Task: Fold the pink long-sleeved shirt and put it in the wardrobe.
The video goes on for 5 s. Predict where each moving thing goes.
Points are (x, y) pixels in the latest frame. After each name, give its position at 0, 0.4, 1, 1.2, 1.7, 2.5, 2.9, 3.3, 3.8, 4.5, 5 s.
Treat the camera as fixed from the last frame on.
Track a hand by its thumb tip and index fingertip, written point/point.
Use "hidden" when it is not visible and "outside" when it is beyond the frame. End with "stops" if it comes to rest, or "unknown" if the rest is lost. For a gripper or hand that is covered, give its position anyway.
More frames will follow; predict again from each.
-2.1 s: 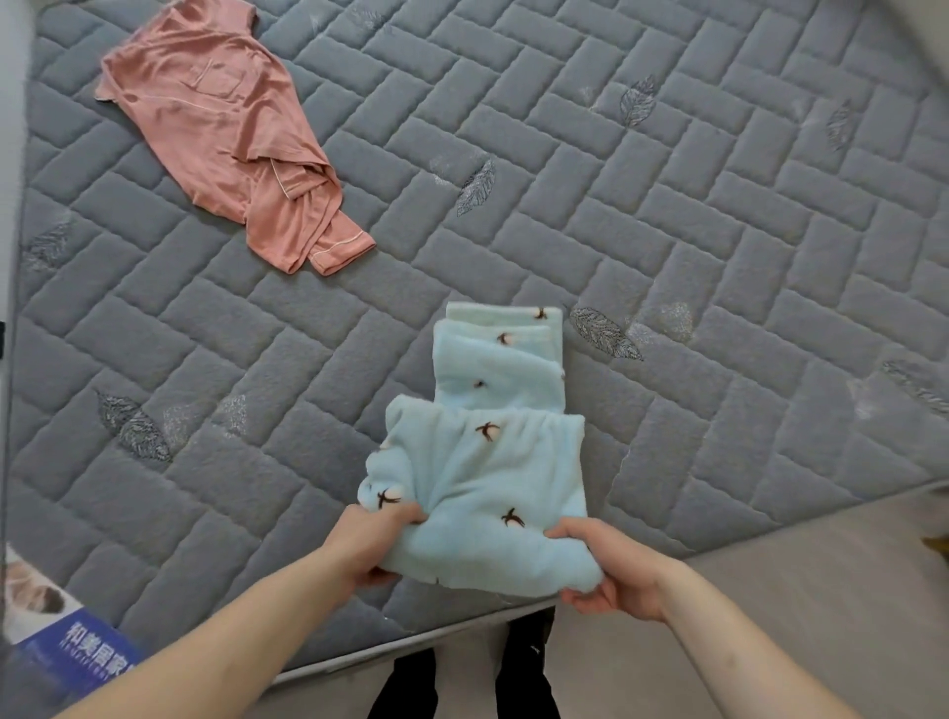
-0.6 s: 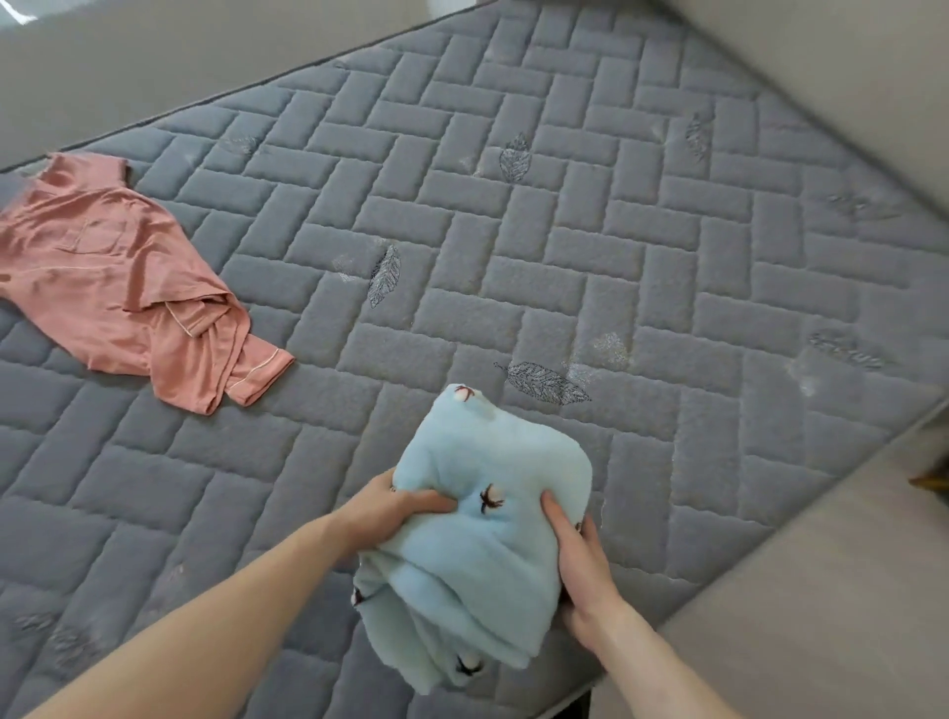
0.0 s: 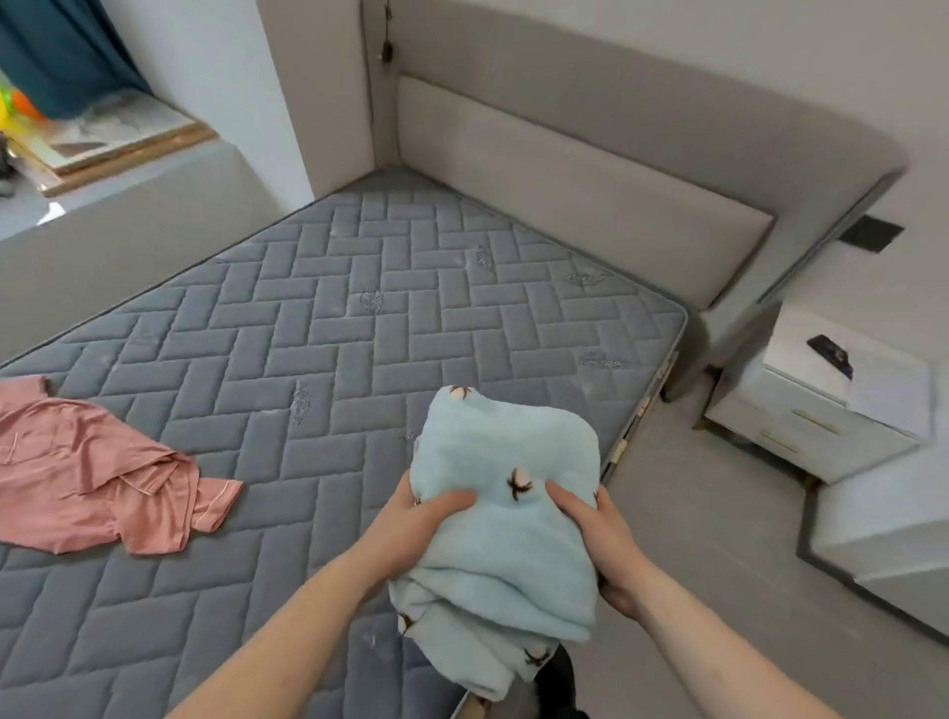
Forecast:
light blue fleece garment: (500, 537) (723, 478) outside outside outside hidden hidden hidden hidden hidden hidden
left hand: (473, 491)/(450, 458) (705, 415)/(665, 382) outside outside outside unknown
right hand: (541, 487)/(555, 476) (785, 425)/(779, 418) outside outside outside unknown

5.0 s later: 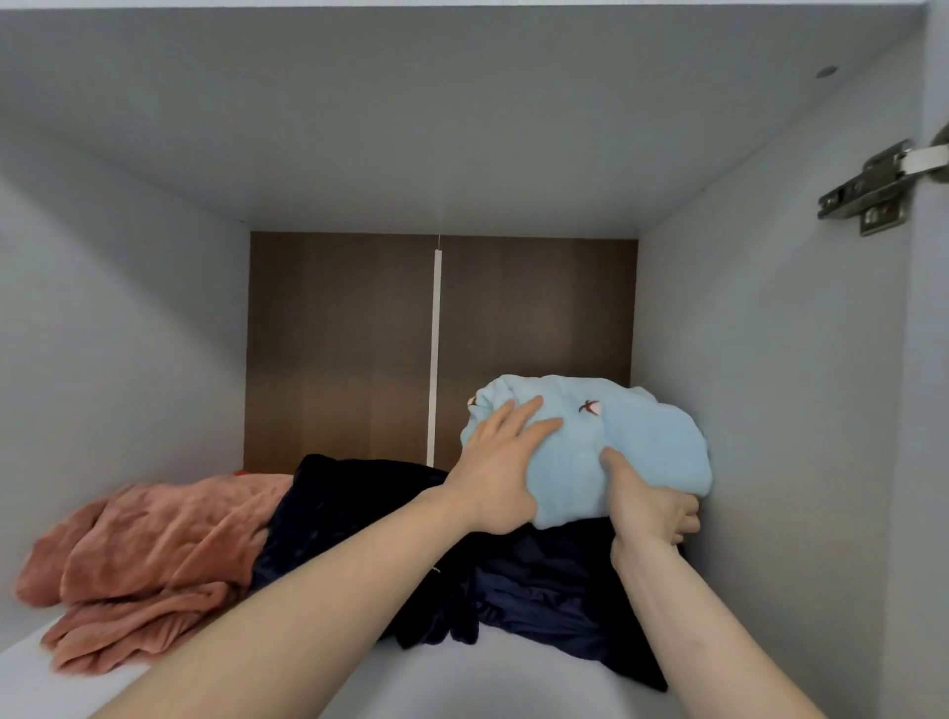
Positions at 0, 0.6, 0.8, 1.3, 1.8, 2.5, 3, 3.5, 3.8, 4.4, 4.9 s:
left hand: (521, 489)/(555, 408) (461, 495)/(513, 433) (386, 534)/(449, 458) outside unknown
right hand: (603, 453)/(677, 496) (605, 496)/(627, 454) (571, 510)/(585, 457) outside/(98, 667) unknown

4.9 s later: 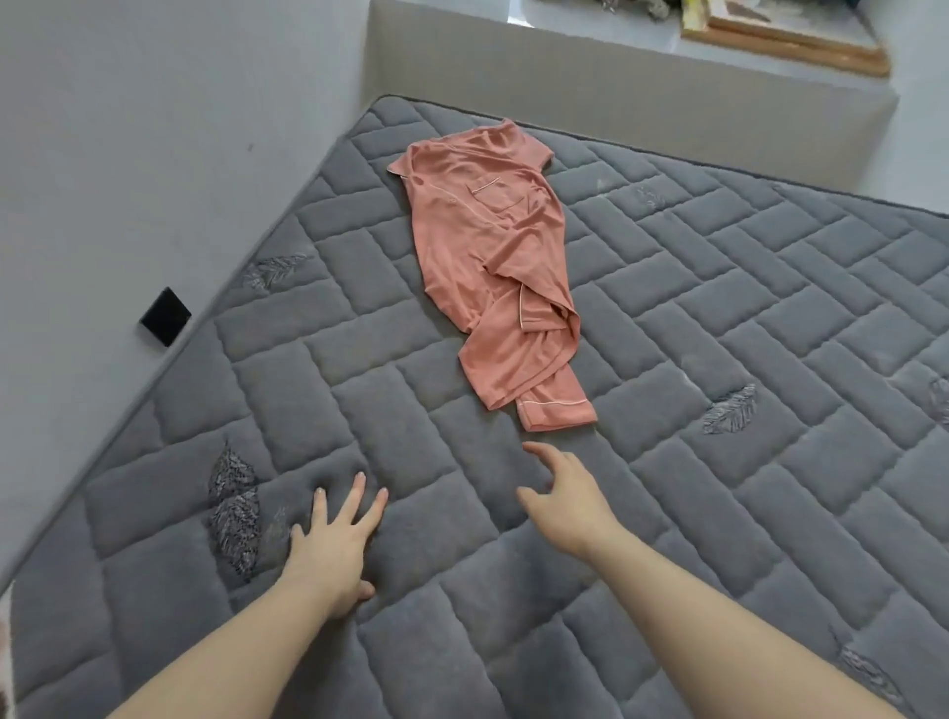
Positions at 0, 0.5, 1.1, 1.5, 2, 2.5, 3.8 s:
pink long-sleeved shirt: (497, 259) (491, 255) (538, 277) outside hidden hidden hidden
left hand: (373, 585)/(382, 483) (373, 582)/(383, 482) (456, 455)/(471, 403) outside unknown
right hand: (519, 489)/(520, 444) (493, 357)/(498, 349) (729, 485)/(713, 503) unknown

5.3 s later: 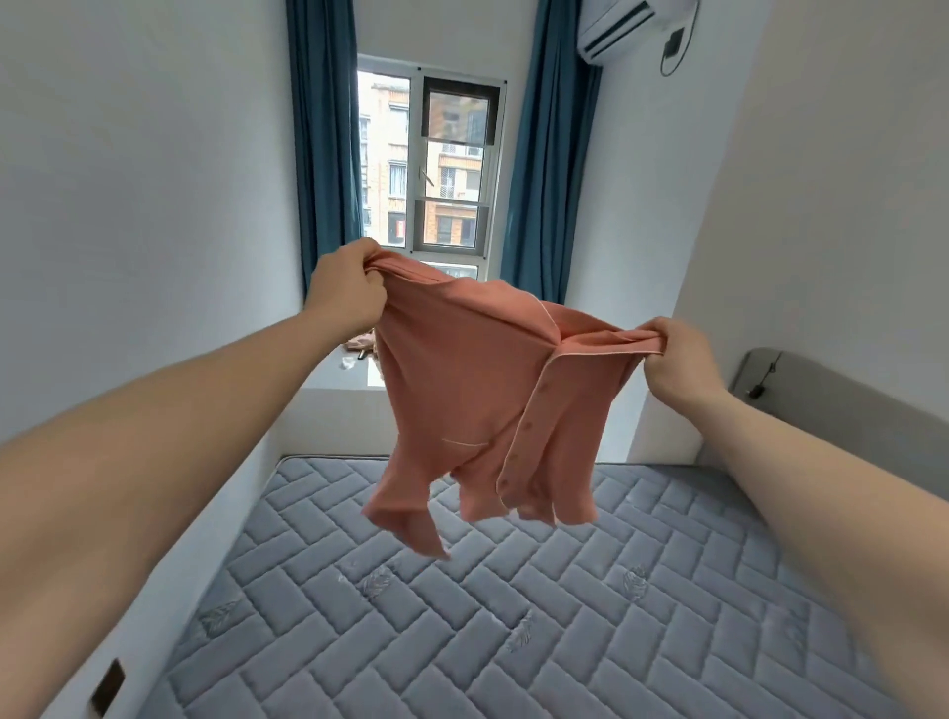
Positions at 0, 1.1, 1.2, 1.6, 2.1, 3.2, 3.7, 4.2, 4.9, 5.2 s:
pink long-sleeved shirt: (489, 400) outside outside outside outside outside outside outside outside outside
left hand: (362, 271)/(385, 268) outside outside outside outside outside/(317, 704) outside outside outside outside
right hand: (666, 361)/(633, 345) outside outside outside/(533, 718) outside outside outside outside outside outside

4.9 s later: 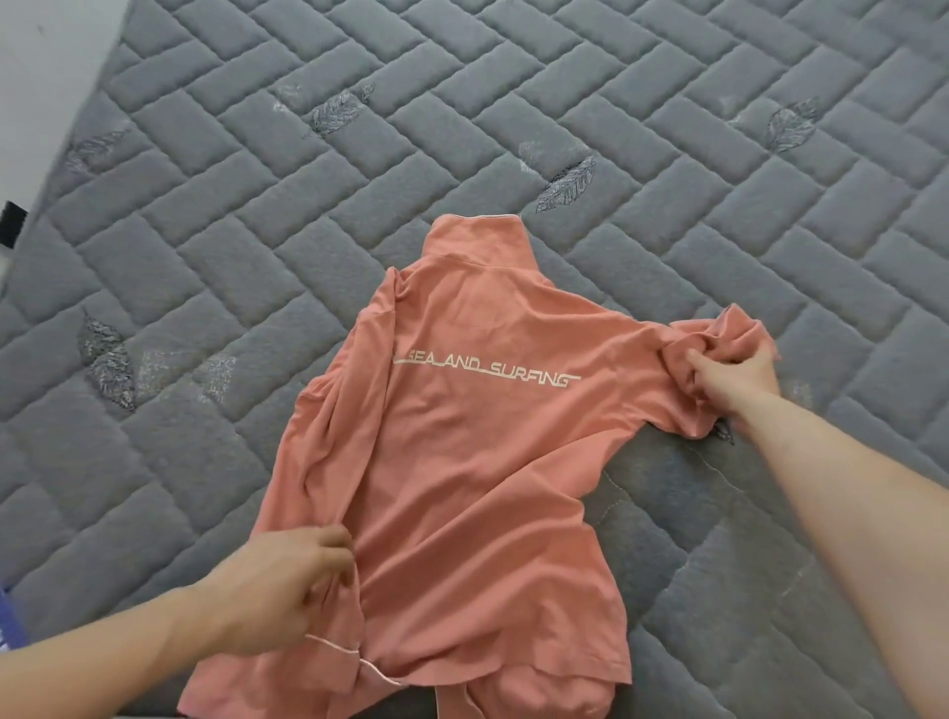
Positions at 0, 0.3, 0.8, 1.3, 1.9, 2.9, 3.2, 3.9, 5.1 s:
pink long-sleeved shirt: (452, 474) (457, 480) (444, 498) (428, 488) (425, 482) (443, 484) (466, 480) (453, 469) (457, 433)
left hand: (320, 587)/(347, 582) (396, 513)/(409, 461) (367, 534)/(388, 498) (423, 634)/(440, 571) (343, 574)/(315, 525) (292, 675)/(303, 598) (398, 711)/(425, 604) (364, 695)/(393, 604) (425, 276)/(439, 253)
right hand: (685, 354)/(742, 346) (714, 364)/(703, 359) (567, 546)/(540, 552) (518, 589)/(557, 569) (482, 652)/(518, 617) (502, 654)/(510, 643) (489, 675)/(523, 646) (441, 675)/(436, 643) (509, 305)/(483, 277)

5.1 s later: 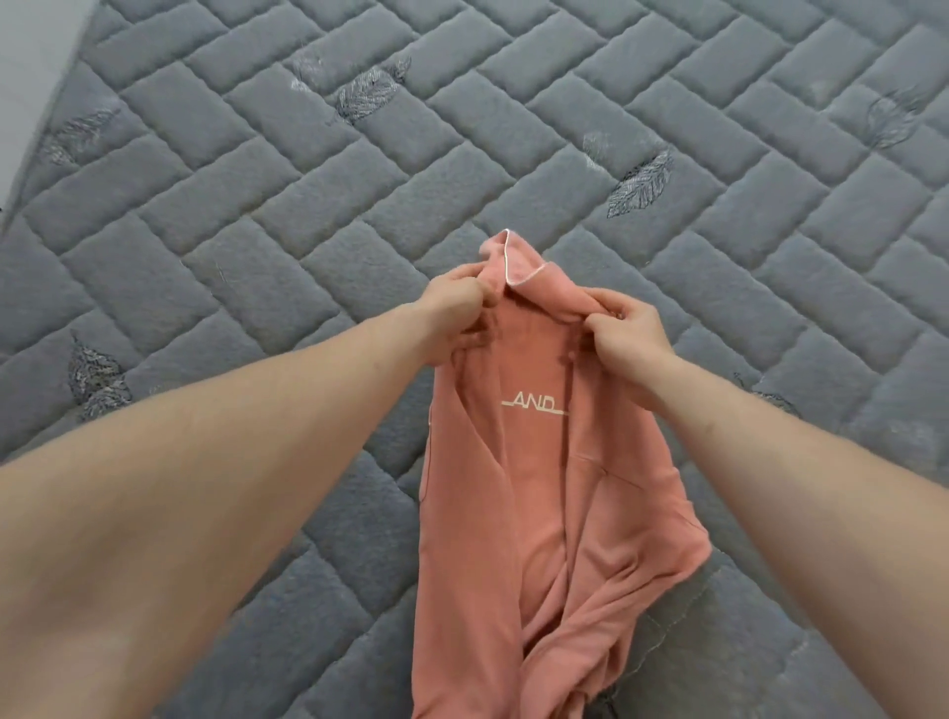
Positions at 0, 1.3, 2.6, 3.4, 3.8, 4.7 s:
pink long-sleeved shirt: (534, 489) (538, 599) (559, 637) (558, 496) (558, 496) (554, 541)
left hand: (494, 300)/(507, 270) (476, 566)/(500, 494) outside (496, 428)/(457, 388) (471, 384)/(458, 399) (505, 422)/(476, 446)
right hand: (593, 334)/(562, 300) (578, 562)/(618, 506) outside (615, 454)/(669, 396) (632, 443)/(637, 424) (608, 486)/(617, 501)

